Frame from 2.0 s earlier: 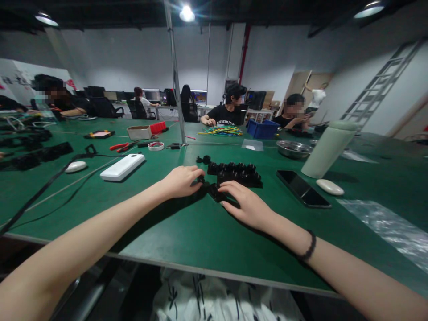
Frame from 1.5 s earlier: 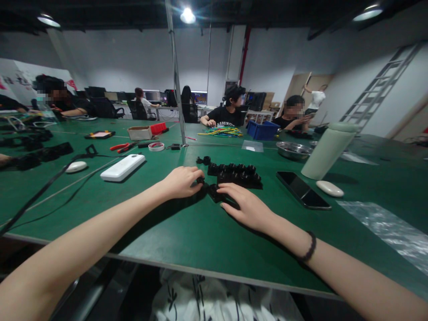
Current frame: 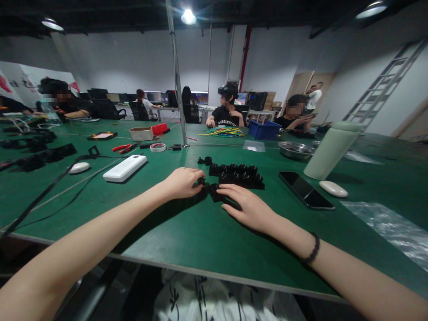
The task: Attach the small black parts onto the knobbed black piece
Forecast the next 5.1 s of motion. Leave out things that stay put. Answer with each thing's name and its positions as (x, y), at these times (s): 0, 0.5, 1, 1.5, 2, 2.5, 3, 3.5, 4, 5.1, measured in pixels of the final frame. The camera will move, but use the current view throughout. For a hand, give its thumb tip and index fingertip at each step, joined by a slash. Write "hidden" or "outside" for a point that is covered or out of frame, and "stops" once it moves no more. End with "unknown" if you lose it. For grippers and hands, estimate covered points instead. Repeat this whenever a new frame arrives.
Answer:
left hand: (202, 185)/(204, 179) (203, 185)/(206, 178) (205, 186)/(207, 179) (206, 187)/(209, 181) (208, 186)/(210, 180) (207, 187)/(210, 180) (207, 187)/(209, 180) (208, 185)/(210, 178) (209, 184)/(211, 177) (213, 189)/(216, 180)

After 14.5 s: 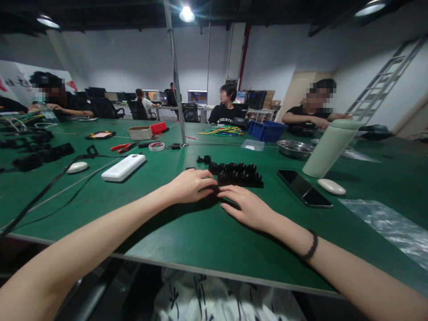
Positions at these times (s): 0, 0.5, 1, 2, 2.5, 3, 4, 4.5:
left hand: (213, 192)/(216, 185) (208, 188)/(212, 183) (206, 185)/(211, 178) (207, 186)/(208, 183) (207, 187)/(209, 182) (206, 188)/(210, 183) (196, 176)/(197, 165) (196, 176)/(195, 172)

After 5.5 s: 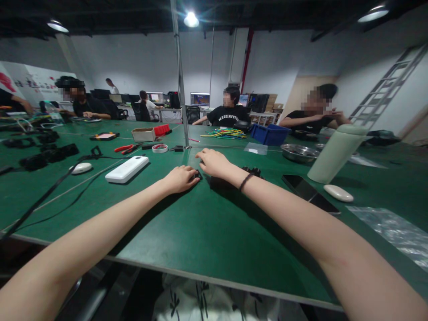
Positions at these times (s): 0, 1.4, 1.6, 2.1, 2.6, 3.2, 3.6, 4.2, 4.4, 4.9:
knobbed black piece: hidden hidden hidden (193, 156) (196, 161) (197, 167) (201, 186) (211, 201) stops
small flat black frame: (197, 176) (197, 176) (197, 176) (192, 174) (191, 174) (188, 172) (189, 172) (191, 172) (193, 171) (194, 175)
left hand: (199, 180)/(199, 176) (199, 182)/(194, 178) (198, 181)/(191, 176) (197, 179)/(187, 171) (195, 181)/(189, 172) (191, 178)/(186, 169) (190, 180)/(189, 171) (187, 179)/(194, 172) (192, 178)/(195, 173) (190, 174)/(198, 174)
right hand: (202, 163)/(197, 158) (196, 166)/(197, 161) (198, 165)/(197, 162) (195, 158)/(190, 155) (198, 164)/(193, 161) (201, 170)/(195, 166) (206, 188)/(196, 185) (216, 203)/(207, 199) stops

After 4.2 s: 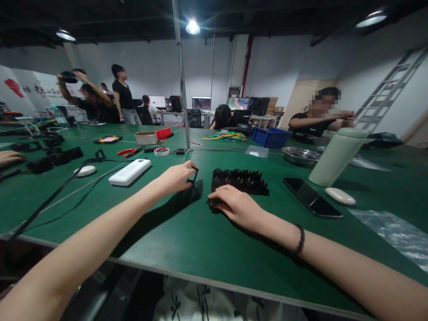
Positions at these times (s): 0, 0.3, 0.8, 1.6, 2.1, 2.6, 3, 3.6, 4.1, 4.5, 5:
knobbed black piece: (213, 203) (213, 205) (214, 204) (217, 203) (216, 203) (218, 202) (219, 202) (221, 199) (221, 196) (222, 194) (222, 191)
small flat black frame: (193, 175) (195, 174) (196, 178) (200, 175) (202, 173) (205, 177) (208, 179) (210, 181) (211, 182) (211, 185) (211, 188)
left hand: (189, 182)/(196, 175) (194, 181)/(197, 176) (192, 177)/(200, 177) (195, 175)/(202, 173) (195, 175)/(203, 173) (201, 178)/(207, 174) (203, 179)/(210, 175) (206, 181)/(211, 178) (208, 182)/(214, 178) (208, 182)/(214, 179) (210, 183)/(215, 183)
right hand: (217, 205)/(208, 201) (217, 207)/(208, 203) (219, 206)/(208, 200) (225, 205)/(219, 194) (226, 206)/(220, 193) (226, 205)/(223, 193) (227, 206)/(224, 194) (228, 205)/(227, 194) (230, 201)/(227, 191) stops

